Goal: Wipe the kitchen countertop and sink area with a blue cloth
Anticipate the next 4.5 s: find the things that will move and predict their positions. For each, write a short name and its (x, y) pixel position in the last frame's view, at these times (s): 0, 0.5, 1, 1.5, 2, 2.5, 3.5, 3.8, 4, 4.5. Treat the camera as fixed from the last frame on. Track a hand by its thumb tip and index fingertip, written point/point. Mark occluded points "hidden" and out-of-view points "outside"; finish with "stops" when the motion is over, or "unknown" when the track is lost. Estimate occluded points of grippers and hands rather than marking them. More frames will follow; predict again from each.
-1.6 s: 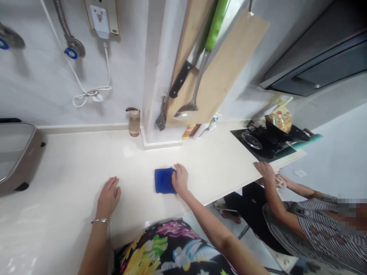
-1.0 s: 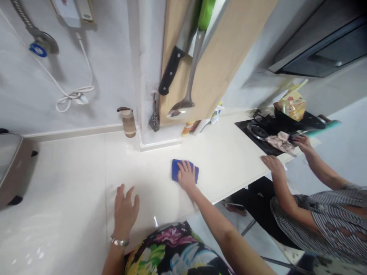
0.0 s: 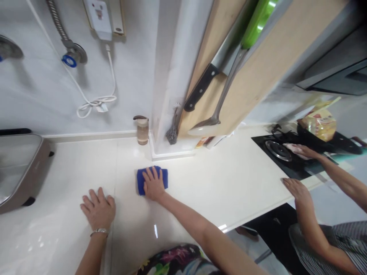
blue cleaning cloth: (152, 180) (139, 174) (138, 159) (142, 174) (190, 200) (235, 207) (205, 222) (206, 222) (190, 221) (137, 216)
left hand: (110, 197)/(100, 188) (109, 198)/(100, 189) (108, 198)/(99, 189) (108, 198)/(99, 189) (112, 196)/(102, 187) (114, 197)/(103, 189) (94, 206)/(89, 199) unknown
right hand: (144, 184)/(143, 173) (134, 179)/(129, 171) (134, 161)/(130, 154) (135, 179)/(133, 169) (184, 203)/(180, 191) (230, 206)/(229, 195) (200, 225)/(195, 209) (200, 224)/(196, 209) (185, 224)/(182, 208) (128, 225)/(126, 208)

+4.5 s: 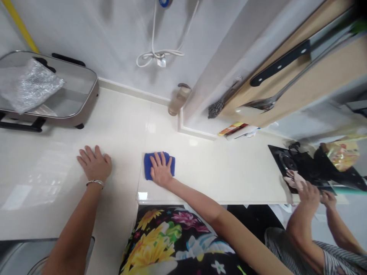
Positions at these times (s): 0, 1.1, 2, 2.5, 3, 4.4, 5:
blue cleaning cloth: (159, 166) (146, 186) (215, 164) (216, 150) (187, 143) (152, 110) (151, 137)
left hand: (107, 156)/(97, 147) (108, 157)/(97, 150) (117, 158)/(101, 156) (118, 157)/(101, 155) (118, 158)/(101, 154) (114, 159)/(97, 155) (112, 161)/(97, 157)
right hand: (151, 170)/(151, 158) (140, 203)/(134, 185) (209, 166)/(209, 157) (208, 149)/(212, 143) (177, 144)/(181, 136) (145, 111)/(145, 104) (142, 140)/(142, 130)

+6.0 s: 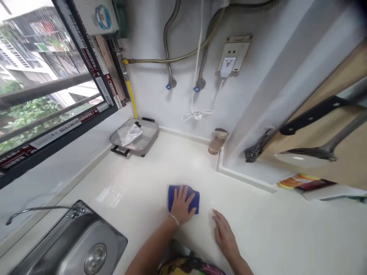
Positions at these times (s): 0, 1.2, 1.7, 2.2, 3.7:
blue cleaning cloth: (183, 199) (88, 195) (90, 185) (115, 161) (161, 158)
left hand: (195, 210)/(195, 195) (101, 185)/(94, 182) (101, 175)/(92, 175) (125, 156)/(119, 154) (169, 160)/(168, 153)

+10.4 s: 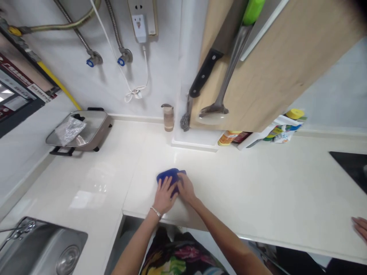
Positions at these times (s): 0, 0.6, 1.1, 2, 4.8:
blue cleaning cloth: (171, 180) (171, 183) (172, 185) (171, 184) (152, 136)
left hand: (176, 194)/(177, 182) (121, 209)/(121, 198) (99, 236)/(103, 224) (106, 234)/(109, 225) unknown
right hand: (181, 181)/(178, 174) (174, 175)/(172, 177) (166, 179)/(165, 173) (161, 186)/(159, 178) (145, 140)/(143, 135)

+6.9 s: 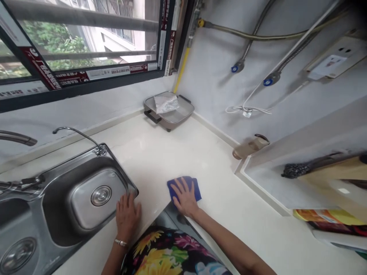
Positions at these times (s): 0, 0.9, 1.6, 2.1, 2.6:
blue cleaning cloth: (184, 189) (137, 165) (127, 149) (135, 175) (125, 159)
right hand: (174, 198)/(170, 185) (128, 174)/(125, 164) (118, 155)/(116, 148) (126, 185)/(122, 175) (116, 167)/(112, 158)

